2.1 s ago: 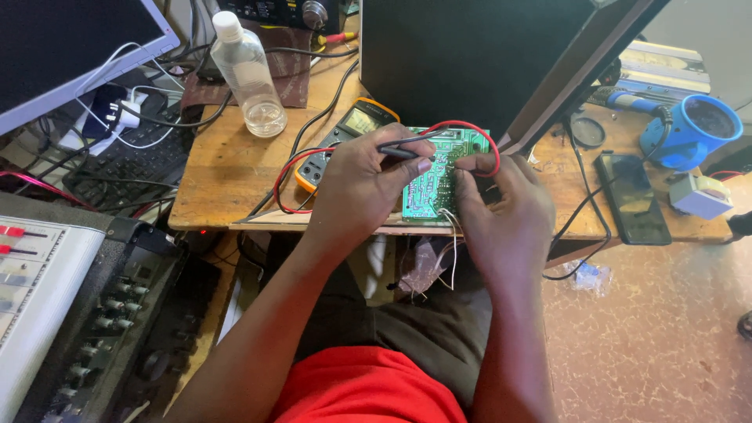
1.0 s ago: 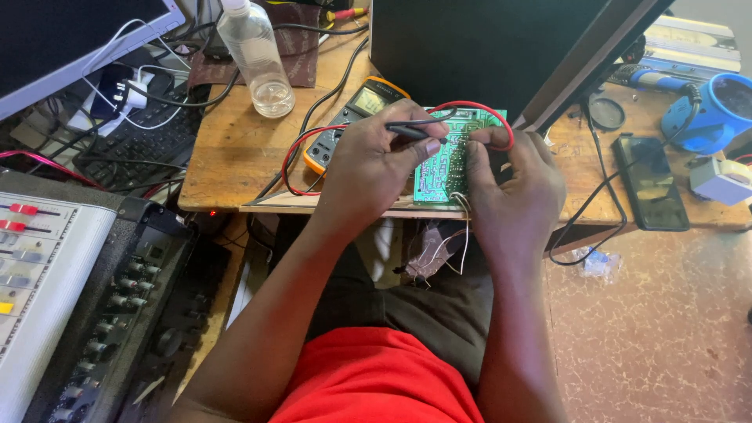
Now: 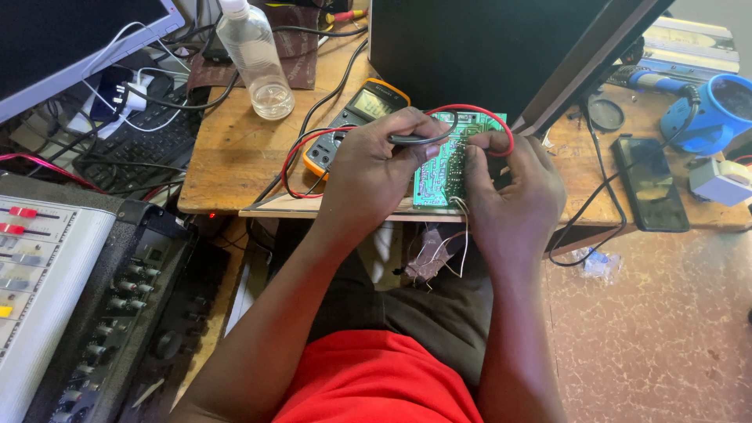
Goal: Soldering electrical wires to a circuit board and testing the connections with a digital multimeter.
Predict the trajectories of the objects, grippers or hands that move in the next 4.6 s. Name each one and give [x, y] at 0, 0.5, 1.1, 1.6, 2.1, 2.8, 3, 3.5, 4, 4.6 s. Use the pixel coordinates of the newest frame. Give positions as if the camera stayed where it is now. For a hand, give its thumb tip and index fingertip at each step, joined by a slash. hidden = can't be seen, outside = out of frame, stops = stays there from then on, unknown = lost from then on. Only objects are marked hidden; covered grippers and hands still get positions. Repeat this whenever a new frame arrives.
black multimeter probe: [408, 140] [407, 137] [403, 134] [403, 127] [396, 126] stops
red multimeter test lead: [504, 153] [504, 152] [506, 152] [506, 149] [505, 155] [501, 156] [501, 156] [482, 142] stops
left hand: [437, 140]/[440, 140] [439, 139]/[449, 137] [439, 139]/[445, 134] [428, 140]/[432, 136] [418, 134]/[424, 129] [423, 136]/[428, 132] [422, 135]/[428, 129] [425, 136]/[428, 131] [421, 134]/[423, 129] [415, 135]/[422, 130]
right hand: [474, 147]/[476, 139] [472, 146]/[474, 138] [476, 145]/[477, 140] [478, 145]/[475, 139] [478, 152]/[477, 144] [474, 158]/[471, 143] [473, 158]/[471, 143] [460, 145]/[456, 135] stops

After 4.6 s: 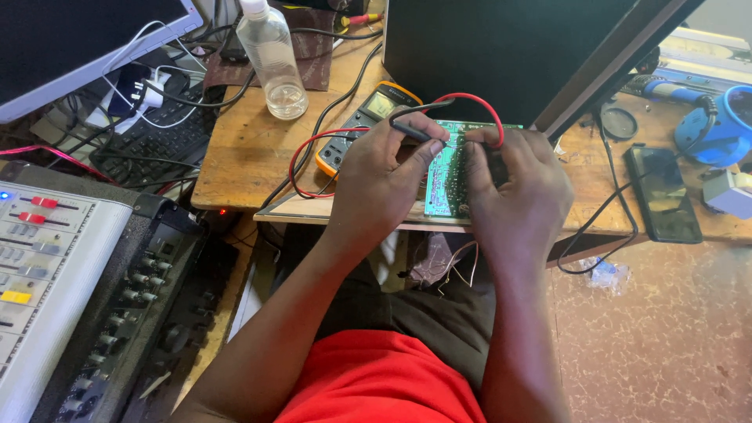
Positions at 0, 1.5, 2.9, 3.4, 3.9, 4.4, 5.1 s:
black multimeter probe: [412, 132] [412, 133] [468, 210] [404, 146] [411, 149] stops
red multimeter test lead: [499, 143] [497, 148] [514, 168] [519, 154] [506, 155] stops
left hand: [431, 138]/[439, 132] [434, 142]/[437, 137] [467, 211]/[494, 190] [423, 146]/[426, 136] [434, 153]/[437, 143] [435, 156]/[439, 147] [436, 156]/[442, 149]
right hand: [476, 144]/[472, 134] [470, 144]/[465, 140] [470, 176]/[479, 176] [486, 155]/[482, 147] [473, 150]/[476, 142] [469, 153]/[472, 143] [468, 157]/[471, 145]

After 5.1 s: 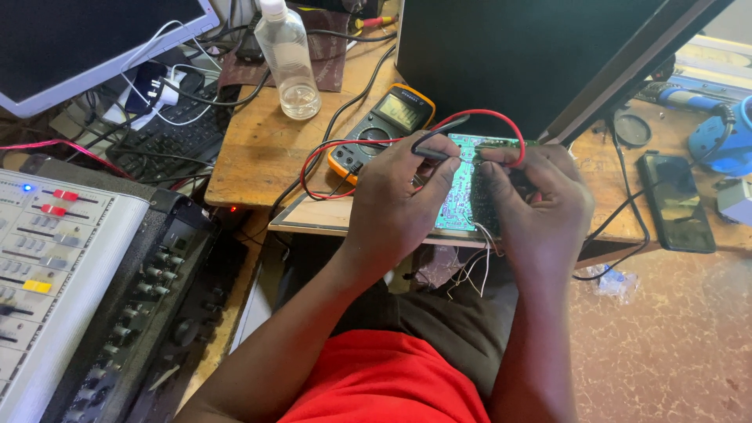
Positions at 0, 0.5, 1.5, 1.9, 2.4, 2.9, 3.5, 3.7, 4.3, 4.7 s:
black multimeter probe: [431, 154] [430, 152] [415, 147] [415, 142] [416, 144] [418, 145] [423, 147] [429, 150] [456, 156] [438, 158]
left hand: [453, 158]/[459, 152] [451, 158]/[458, 150] [438, 154]/[443, 154] [439, 151]/[443, 155] [443, 154]/[443, 158] [441, 162]/[445, 167] [441, 163]/[445, 164] [448, 163]/[453, 169] [464, 168]/[460, 178] [460, 163]/[451, 177]

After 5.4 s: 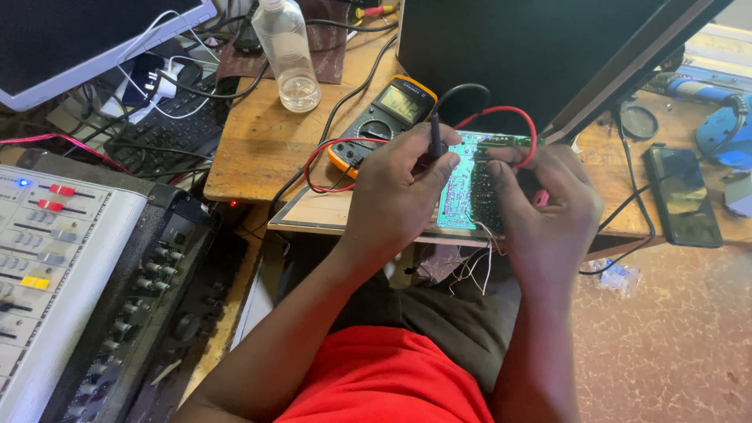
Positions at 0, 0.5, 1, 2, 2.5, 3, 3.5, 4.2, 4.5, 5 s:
black multimeter probe: [436, 139] [440, 123] [340, 173] [347, 159] [348, 167] [345, 167] [348, 172] stops
red multimeter test lead: [528, 161] [489, 171] [486, 173] [487, 189] [487, 189] [473, 203] [557, 196] [543, 240] [544, 237] [555, 222]
left hand: [455, 154]/[458, 145] [451, 137]/[463, 125] [341, 172]/[354, 166] [334, 172]/[340, 159] [336, 178]/[342, 168] [331, 185]/[340, 166] [331, 191]/[347, 164] [331, 194]/[345, 168] [329, 193]/[349, 163] [334, 193]/[347, 173]
right hand: [490, 161]/[497, 150] [466, 174]/[466, 164] [466, 171]/[465, 166] [542, 221]/[543, 196] [542, 225]/[542, 205] [483, 214]/[478, 206] [591, 219]/[590, 193] [540, 230]/[543, 225] [528, 228]/[532, 220] [535, 235]/[533, 226]

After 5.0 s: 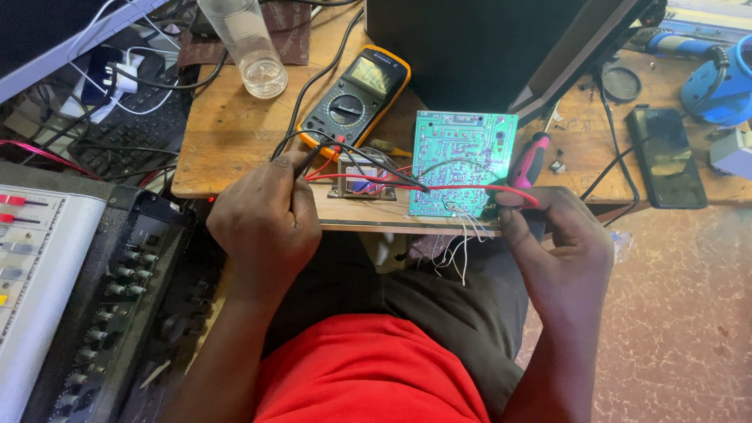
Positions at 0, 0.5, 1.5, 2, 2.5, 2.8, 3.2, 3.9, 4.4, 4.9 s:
black multimeter probe: [305, 162] [305, 165] [305, 165] [305, 166] [305, 165] [303, 156] [337, 145] hidden hidden hidden
red multimeter test lead: [521, 195] [515, 195] [512, 191] [495, 199] [491, 202] [375, 208] [360, 142] [382, 181] [378, 207] [378, 207]
blue-handled soldering iron: [672, 42] [672, 42] [672, 42] [672, 42] [672, 42] [672, 42] [672, 42] [672, 42] [732, 52] [669, 242]
left hand: [292, 181]/[304, 159] [292, 181]/[304, 156] [293, 185]/[304, 157] [292, 184]/[305, 159] [294, 184]/[304, 160] [300, 172]/[306, 142] [352, 143]/[355, 130] [360, 179]/[390, 149] [379, 207]/[382, 176] [387, 223]/[346, 214]
right hand: [505, 210]/[503, 201] [495, 204]/[494, 194] [491, 200]/[492, 194] [483, 200]/[485, 195] [485, 205]/[491, 198] [377, 246]/[373, 220] [353, 189]/[370, 192] outside [729, 56]/[722, 40] [748, 286]/[692, 224]

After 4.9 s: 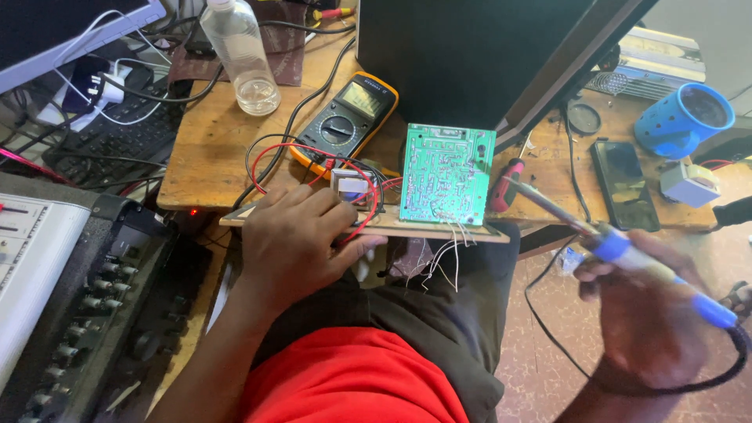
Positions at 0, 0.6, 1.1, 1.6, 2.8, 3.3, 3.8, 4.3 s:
blue-handled soldering iron: [629, 256] [580, 246] [578, 243] [577, 244] [578, 243] [586, 247] [583, 248] [577, 244]
right hand: [693, 294]/[647, 241] [623, 238]/[579, 235] [618, 233]/[574, 232] [616, 234]/[582, 237] [616, 232]/[578, 234] [622, 238]/[582, 237] [619, 239]/[581, 239] [614, 236]/[575, 235]

